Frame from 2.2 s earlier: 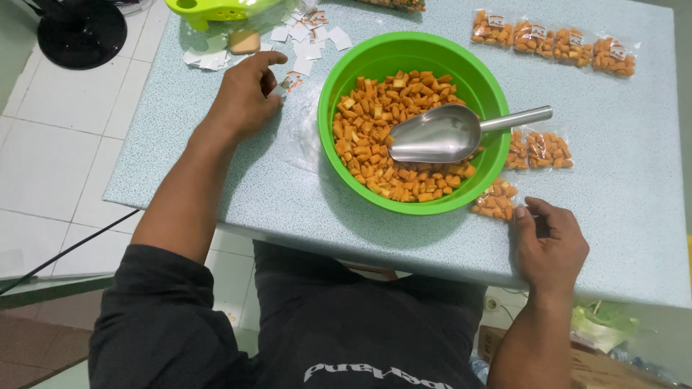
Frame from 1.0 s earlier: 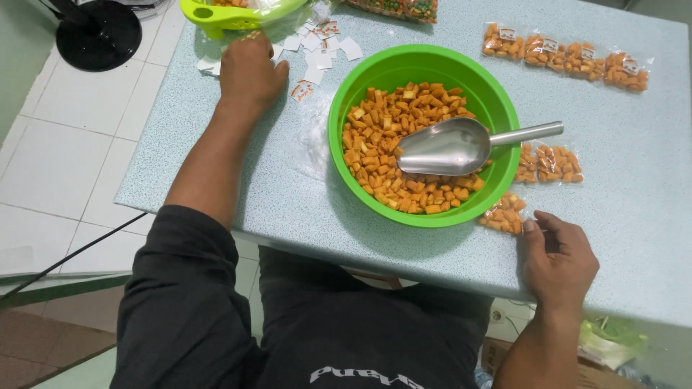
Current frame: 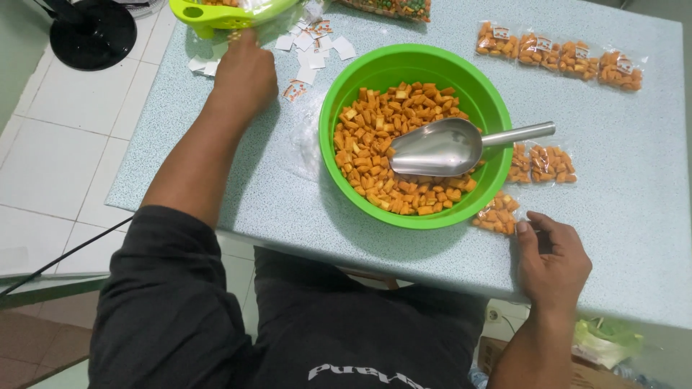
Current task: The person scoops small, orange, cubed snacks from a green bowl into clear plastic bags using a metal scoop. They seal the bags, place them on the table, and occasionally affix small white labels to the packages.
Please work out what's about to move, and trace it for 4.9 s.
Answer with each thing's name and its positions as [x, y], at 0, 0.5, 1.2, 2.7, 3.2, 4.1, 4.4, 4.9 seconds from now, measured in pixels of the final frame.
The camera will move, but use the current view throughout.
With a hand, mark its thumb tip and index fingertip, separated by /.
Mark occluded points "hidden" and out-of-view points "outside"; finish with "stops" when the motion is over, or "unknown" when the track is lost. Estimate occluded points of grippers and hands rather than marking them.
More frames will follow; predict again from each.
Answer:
white paper square: [284, 42] [284, 42] [284, 42] [284, 42] [284, 42] [248, 48] [220, 53] [221, 50]
left hand: [261, 71]/[262, 70] [249, 73]/[235, 76] [234, 82]/[236, 87] [205, 88]/[211, 66] [271, 57]/[267, 42] [241, 48]/[246, 44] [224, 62]/[215, 42] [302, 92]/[303, 64]

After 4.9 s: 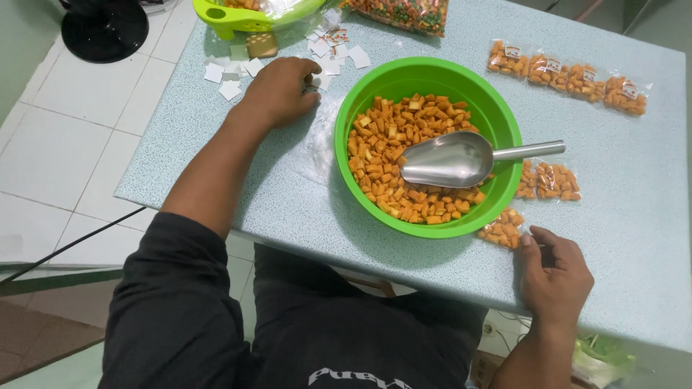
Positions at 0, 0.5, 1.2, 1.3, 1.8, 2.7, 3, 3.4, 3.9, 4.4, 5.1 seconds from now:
small printed label sticker: hidden hidden hidden hidden hidden [344, 116] [379, 193] [460, 252] [448, 253] [475, 270] [465, 276]
white paper square: [323, 81] [327, 79] [247, 48] [231, 59] [238, 68] stops
left hand: [317, 96]/[319, 69] [320, 85]/[326, 59] [246, 55]/[239, 35] [234, 61]/[227, 41] [336, 70]/[314, 43] [337, 123]/[343, 121] [372, 209]/[376, 208] [446, 268]/[459, 263] [439, 256]/[446, 245] [313, 146]/[315, 142] [300, 164]/[301, 164]
right hand: [529, 240]/[534, 230] [529, 239]/[534, 230] [529, 238]/[533, 229] [529, 238]/[533, 228] [530, 239]/[534, 229] [529, 239]/[534, 229] [565, 237]/[566, 232] [456, 260]/[467, 238] [457, 260]/[467, 252] [477, 276]/[487, 271] [474, 283]/[480, 280]

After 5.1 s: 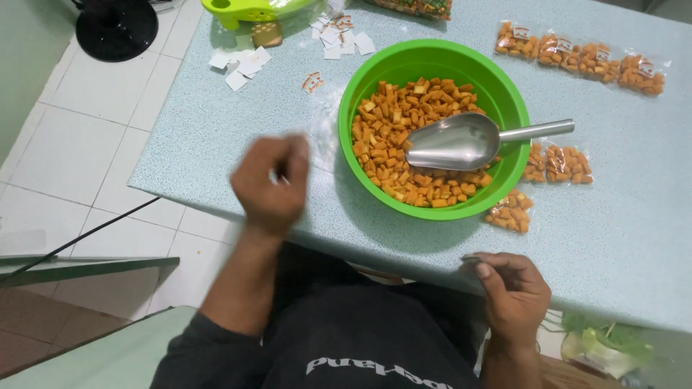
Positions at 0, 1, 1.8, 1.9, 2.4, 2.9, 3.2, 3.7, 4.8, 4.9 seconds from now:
left hand: [303, 146]/[304, 147] [458, 255]/[465, 248] [457, 253]/[470, 249] [457, 251]/[468, 247] [475, 264]/[470, 250] [470, 268]/[467, 254] [469, 271]/[467, 256] [468, 272]/[467, 258] [467, 261]/[468, 250] [465, 261]/[466, 249]
right hand: [480, 265]/[485, 262] [473, 262]/[476, 263] [472, 266]/[477, 257] [473, 272]/[476, 257] [481, 272]/[476, 255] [472, 276]/[474, 259] [473, 278]/[472, 263] [475, 280]/[475, 264] [472, 263]/[479, 260] [472, 261]/[478, 257]

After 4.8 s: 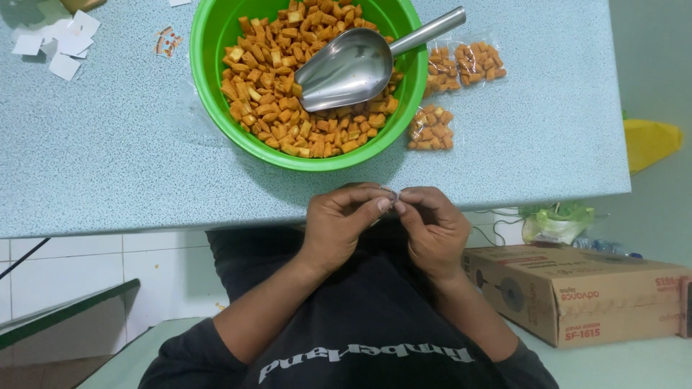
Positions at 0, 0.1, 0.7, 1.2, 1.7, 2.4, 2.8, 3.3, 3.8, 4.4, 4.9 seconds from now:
small printed label sticker: [396, 198] [393, 195] [394, 204] [449, 132] [432, 115] [424, 118] [431, 119] [430, 121] stops
white label backing paper: hidden hidden [398, 205] [390, 187] [381, 187] [383, 186] [387, 185] hidden hidden hidden [278, 173]
left hand: [391, 203]/[390, 190] [389, 203]/[388, 190] [391, 211]/[388, 185] [387, 195]/[388, 180] [386, 198]/[395, 187] [386, 198]/[397, 192] [386, 198]/[398, 190] [413, 165]/[429, 120] [414, 167]/[427, 118] [419, 165]/[434, 111] [266, 185]/[267, 167]
right hand: [399, 202]/[404, 197] [399, 200]/[403, 194] [398, 210]/[403, 206] [454, 137]/[460, 142] [437, 115]/[441, 120] [430, 120]/[438, 121] [426, 123]/[441, 120] [447, 132]/[443, 120] [449, 143]/[446, 117] [419, 165]/[430, 128] [464, 109]/[464, 100]

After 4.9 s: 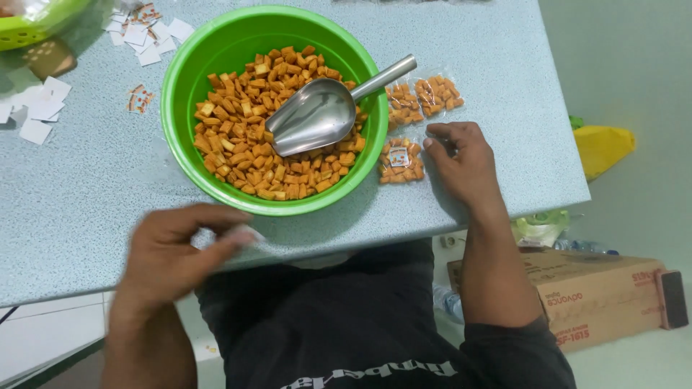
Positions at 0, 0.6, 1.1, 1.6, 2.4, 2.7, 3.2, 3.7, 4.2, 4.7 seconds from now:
small clear bag of orange snacks: [401, 161] [401, 161] [427, 189] [422, 202] [421, 211] [416, 196] [414, 201] [414, 206] [411, 214] [410, 200]
small printed label sticker: [398, 157] [398, 157] [424, 195] [418, 210] [413, 219] hidden hidden hidden [413, 213] [407, 195]
white label backing paper: [249, 232] [3, 128] [9, 114] hidden hidden hidden hidden hidden hidden hidden
left hand: [243, 233]/[242, 216] [30, 114]/[7, 102] [365, 263]/[361, 224] [402, 198]/[396, 183] [409, 196]/[407, 194] [396, 185]/[393, 182] [394, 199]/[389, 179] [405, 211]/[404, 193] [415, 218]/[404, 186] [410, 204]/[398, 181]
right hand: [428, 138]/[427, 128] [418, 137]/[418, 138] [462, 177]/[462, 173] [459, 194]/[458, 193] [449, 204]/[471, 209] [447, 193]/[459, 197] [428, 205]/[438, 182] [429, 206]/[432, 199] [430, 202]/[434, 195] [417, 194]/[421, 187]

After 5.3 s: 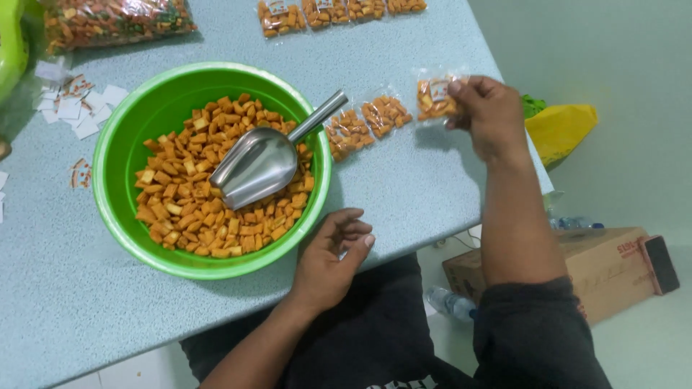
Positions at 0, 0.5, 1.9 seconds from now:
small clear bag of orange snacks: [439, 97] outside outside
small printed label sticker: [439, 91] outside hidden
right hand: [451, 86]/[451, 90] outside outside

